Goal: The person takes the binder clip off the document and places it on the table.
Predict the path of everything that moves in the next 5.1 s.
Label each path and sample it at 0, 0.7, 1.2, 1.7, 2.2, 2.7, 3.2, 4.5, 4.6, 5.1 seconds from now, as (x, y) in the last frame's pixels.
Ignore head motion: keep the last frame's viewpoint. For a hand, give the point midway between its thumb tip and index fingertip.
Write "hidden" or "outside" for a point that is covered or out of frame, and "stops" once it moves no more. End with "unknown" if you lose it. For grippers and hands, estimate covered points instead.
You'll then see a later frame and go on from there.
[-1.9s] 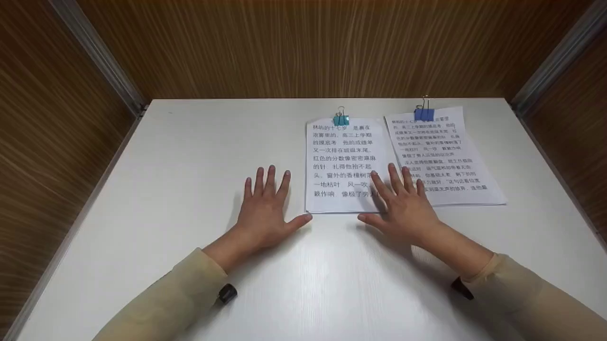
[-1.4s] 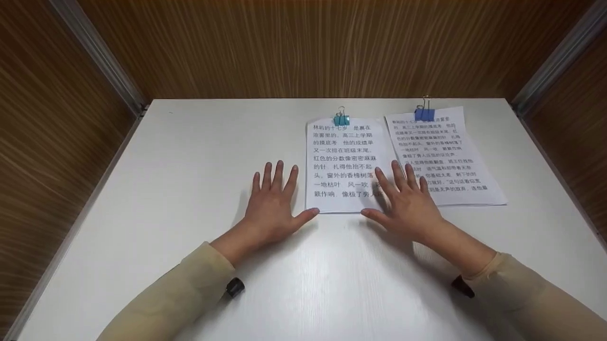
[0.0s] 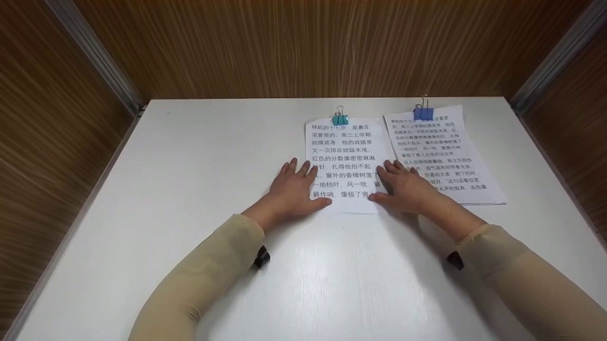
large-print paper document: (347, 164) (343, 181) (341, 194) (341, 206) (342, 217) stops
teal binder clip: (340, 119) (336, 132) (335, 142) (334, 151) (334, 160) stops
left hand: (328, 181) (323, 199) unknown
right hand: (379, 179) (376, 198) (375, 213) (375, 226) (377, 237) (388, 184) (382, 160) (376, 171) stops

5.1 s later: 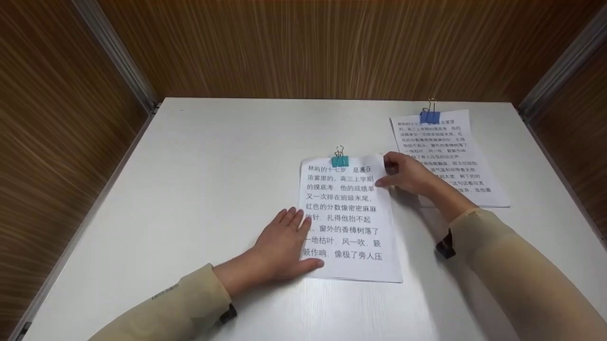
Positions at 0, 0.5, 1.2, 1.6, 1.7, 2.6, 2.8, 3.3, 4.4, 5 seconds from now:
teal binder clip: (340, 160) (340, 160) (339, 160) (339, 151) (339, 150) (342, 147) (339, 147) (337, 149) (331, 140) (280, 144)
left hand: (322, 236) (322, 236) (322, 237) (322, 237) (321, 236) (335, 136) (338, 128) (342, 133) (337, 127) (284, 131)
right hand: (383, 174) (378, 162) (381, 163) (384, 157) (384, 157) (390, 157) (389, 157) (387, 158) (382, 164) (386, 163)

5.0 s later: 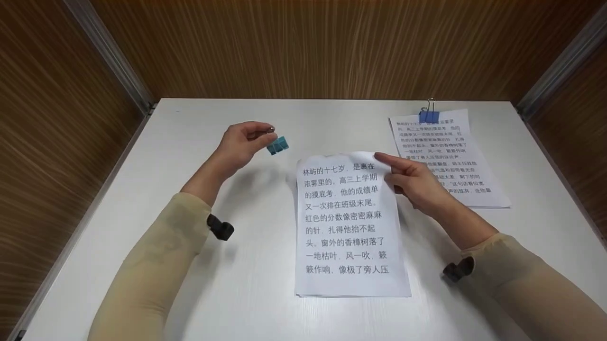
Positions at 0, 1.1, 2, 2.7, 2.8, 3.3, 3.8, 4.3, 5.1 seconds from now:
large-print paper document: (350, 223) (349, 219) (350, 218) (350, 219) (350, 219) (350, 219) (347, 216) (321, 203) (290, 188)
teal binder clip: (277, 144) (213, 174) stops
left hand: (281, 131) (216, 158) (211, 158) (247, 163) (263, 172) (317, 216) (319, 225) (298, 211) (268, 196)
right hand: (385, 163) (386, 162) (384, 163) (387, 160) (387, 166) (390, 217) (386, 235) (361, 221) (326, 204)

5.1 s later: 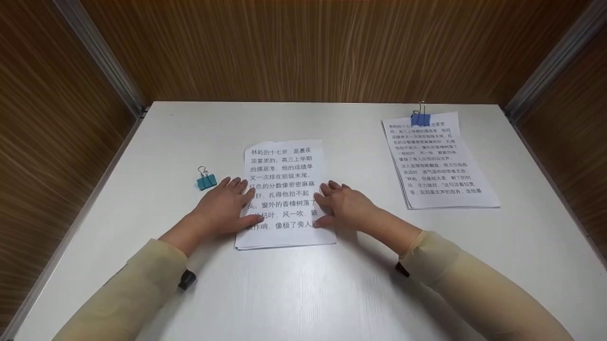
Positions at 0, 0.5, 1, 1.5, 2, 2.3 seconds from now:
large-print paper document: (285, 192) (276, 189) (271, 187) stops
left hand: (264, 201) (254, 198) (249, 196) (249, 196) (250, 196) (256, 191)

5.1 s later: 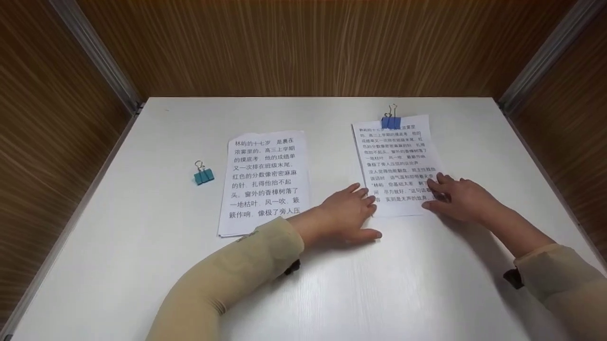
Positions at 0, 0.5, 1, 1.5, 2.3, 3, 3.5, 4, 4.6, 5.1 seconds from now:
small-print paper document: (400, 166) (384, 173) (369, 177) (360, 182) stops
blue binder clip: (391, 121) (377, 127) (365, 131) (356, 134) stops
left hand: (382, 218) (365, 227) (353, 234) (342, 238) (340, 200) (331, 151) (331, 151) (334, 148) (336, 127) (334, 142)
right hand: (430, 190) (415, 198) (404, 205) (395, 210) (388, 212) unknown

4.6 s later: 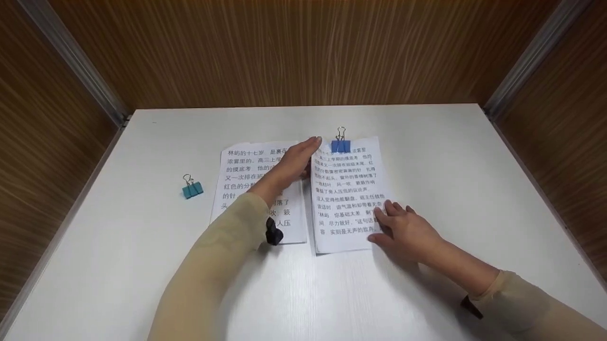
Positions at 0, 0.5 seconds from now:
left hand: (325, 137) (324, 151)

